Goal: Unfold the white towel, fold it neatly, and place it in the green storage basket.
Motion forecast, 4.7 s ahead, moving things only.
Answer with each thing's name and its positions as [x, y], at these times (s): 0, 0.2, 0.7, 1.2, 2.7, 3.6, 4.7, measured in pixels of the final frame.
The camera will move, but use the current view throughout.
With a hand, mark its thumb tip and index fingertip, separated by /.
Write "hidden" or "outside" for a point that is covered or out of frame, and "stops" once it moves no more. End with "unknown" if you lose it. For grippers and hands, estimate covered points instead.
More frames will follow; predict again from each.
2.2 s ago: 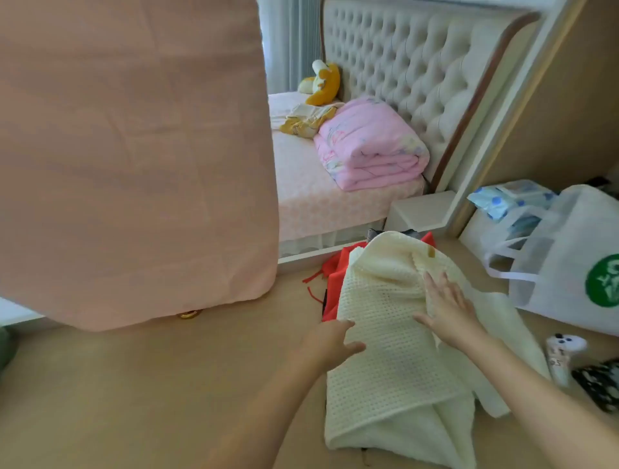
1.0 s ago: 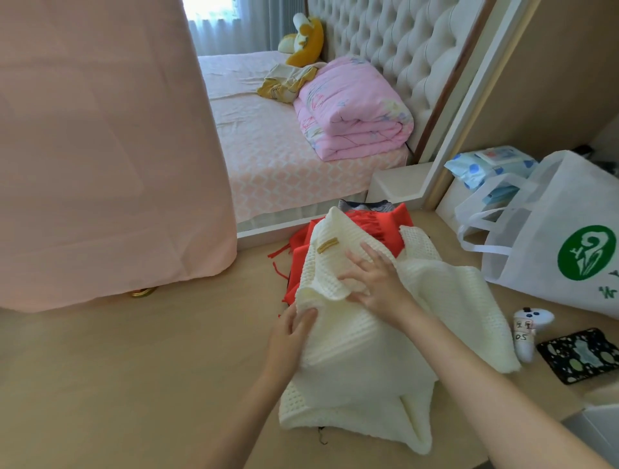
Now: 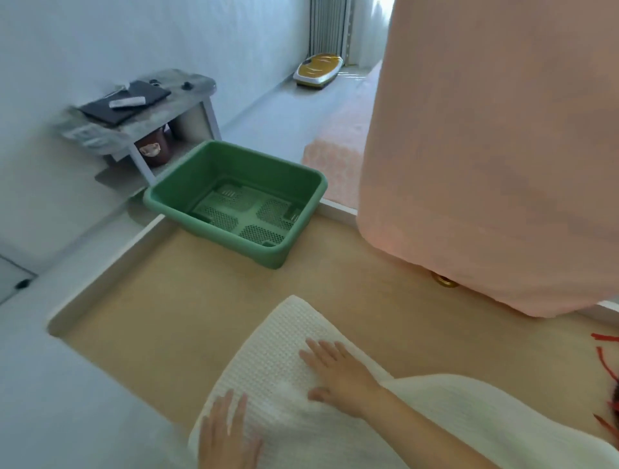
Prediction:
white waffle-knit towel: [358, 416] [325, 404] [246, 361] [223, 351] [261, 349] [402, 424] outside
left hand: [257, 421]/[239, 384] [264, 439]/[249, 396] [144, 364]/[146, 333] [155, 351]/[139, 333] [199, 270]/[186, 249] [385, 440]/[384, 402] outside
right hand: [305, 382]/[304, 342] [290, 381]/[305, 355] [197, 325]/[195, 280] [190, 327]/[200, 279] [286, 358]/[311, 309] [469, 456]/[492, 423] outside

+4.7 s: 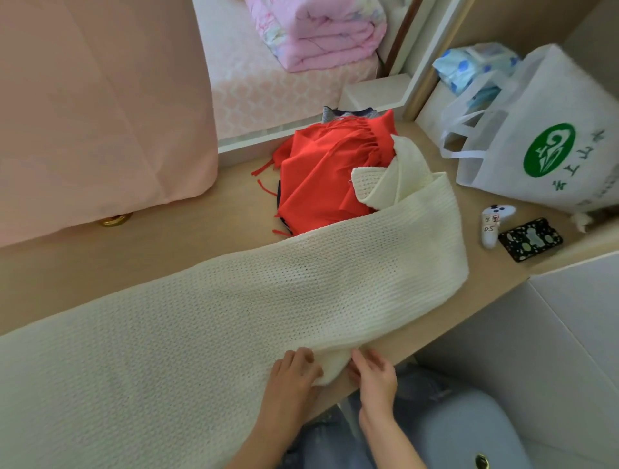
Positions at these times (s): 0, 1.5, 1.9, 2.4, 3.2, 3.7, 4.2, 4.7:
white waffle-knit towel: [222, 343] [286, 315] [300, 295] [305, 287] [329, 288] [330, 282] [341, 282] [341, 291]
left hand: [322, 400]/[321, 381] [352, 298]/[350, 277] [410, 252]/[399, 241] [391, 226]/[400, 231] [426, 232]/[424, 218] [417, 228]/[408, 222] [416, 213]/[414, 216] [421, 234]/[418, 214]
right hand: [352, 353]/[365, 351] [434, 288]/[442, 289] [375, 284]/[378, 258] [406, 261]/[396, 261] [470, 257]/[470, 248] [428, 270]/[426, 259] [473, 241]/[489, 236] [497, 271]/[507, 282]

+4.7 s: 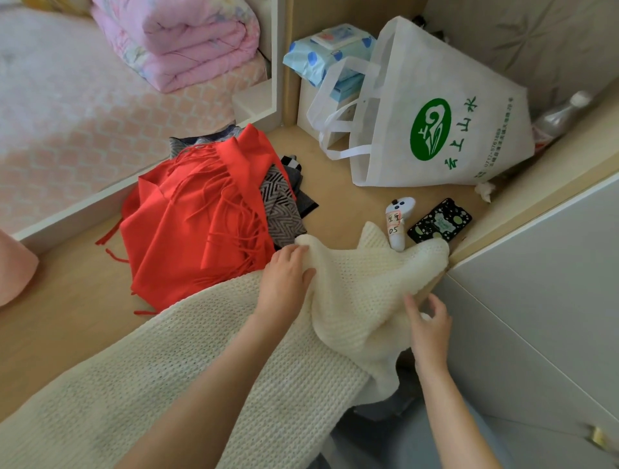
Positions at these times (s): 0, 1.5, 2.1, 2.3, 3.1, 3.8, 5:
white waffle-knit towel: [227, 372] [225, 367] [215, 362] [221, 366] [205, 368] [199, 379] [166, 417]
left hand: [311, 268]/[304, 243] [211, 294]/[204, 289] [272, 373]/[259, 338] [262, 354]/[246, 322] [318, 286]/[290, 271] [326, 283]/[316, 251] [138, 385]/[143, 370]
right hand: [401, 289]/[420, 291] [281, 252]/[278, 242] [286, 351]/[298, 311] [287, 344]/[302, 301] [302, 344]/[286, 322] [341, 316]/[340, 294] [304, 325]/[343, 292]

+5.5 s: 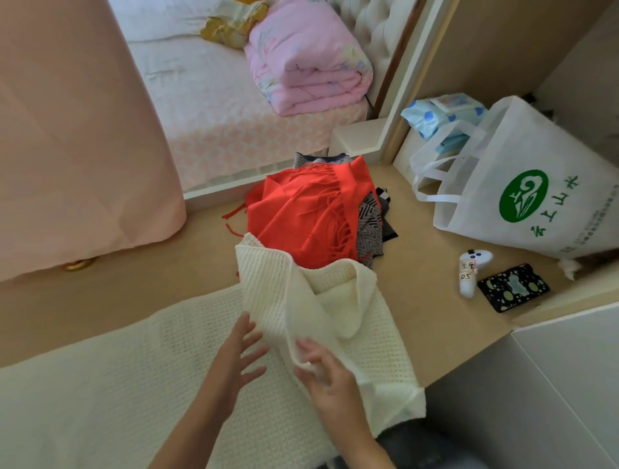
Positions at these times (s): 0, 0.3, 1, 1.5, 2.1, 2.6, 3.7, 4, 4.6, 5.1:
white waffle-knit towel: [232, 377] [211, 385] outside outside outside outside outside outside outside outside
left hand: [252, 311]/[262, 321] [247, 340]/[246, 334] outside outside unknown
right hand: [290, 369]/[292, 367] [261, 393]/[257, 388] [116, 351]/[138, 326] outside outside outside outside outside outside outside

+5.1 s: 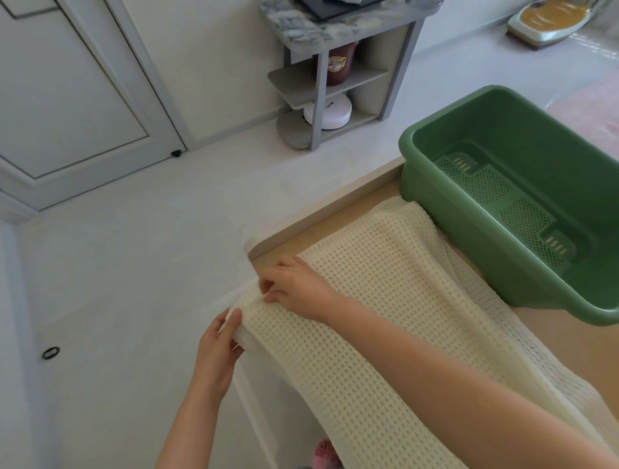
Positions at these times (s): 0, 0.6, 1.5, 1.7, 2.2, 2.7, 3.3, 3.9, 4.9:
white waffle-knit towel: [416, 353] [410, 347] [401, 344] [396, 336] [406, 342] [399, 337] [395, 333] [438, 372] [482, 434]
left hand: [240, 311]/[244, 306] [243, 301]/[244, 294] [278, 274]/[273, 273] [268, 258]/[259, 263] [333, 276]/[332, 262] [351, 283]/[337, 252] [349, 278]/[326, 250] [463, 363]/[459, 333] [505, 428]/[499, 382]
right hand: [265, 292]/[265, 286] [264, 279]/[264, 270] [349, 240]/[350, 231] [349, 218]/[356, 213] [417, 236]/[430, 221] [413, 212]/[406, 201] [381, 233]/[386, 205] [510, 376]/[505, 345] outside

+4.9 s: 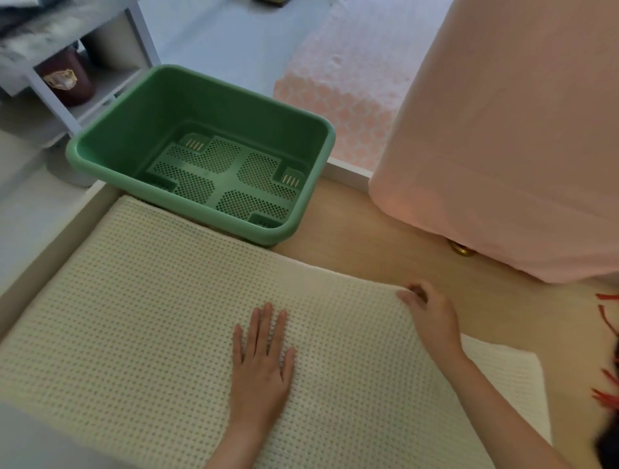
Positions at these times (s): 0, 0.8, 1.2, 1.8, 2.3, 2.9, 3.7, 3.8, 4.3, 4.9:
white waffle-knit towel: [271, 367] [318, 372] [338, 388] [386, 398] [401, 398] [413, 400] [428, 407] [412, 406] [383, 421] [265, 416]
left hand: [288, 348]/[278, 315] [396, 386]/[383, 347] [413, 377]/[395, 341] [487, 364]/[463, 322] [496, 405]/[482, 363] [565, 400]/[560, 369] outside outside outside/[545, 462] outside
right hand: [398, 289]/[399, 290] [542, 379]/[545, 383] [549, 375]/[548, 384] [556, 406]/[564, 408] outside outside outside [605, 389]/[596, 381] [552, 349]/[551, 343] [355, 334]/[356, 326]

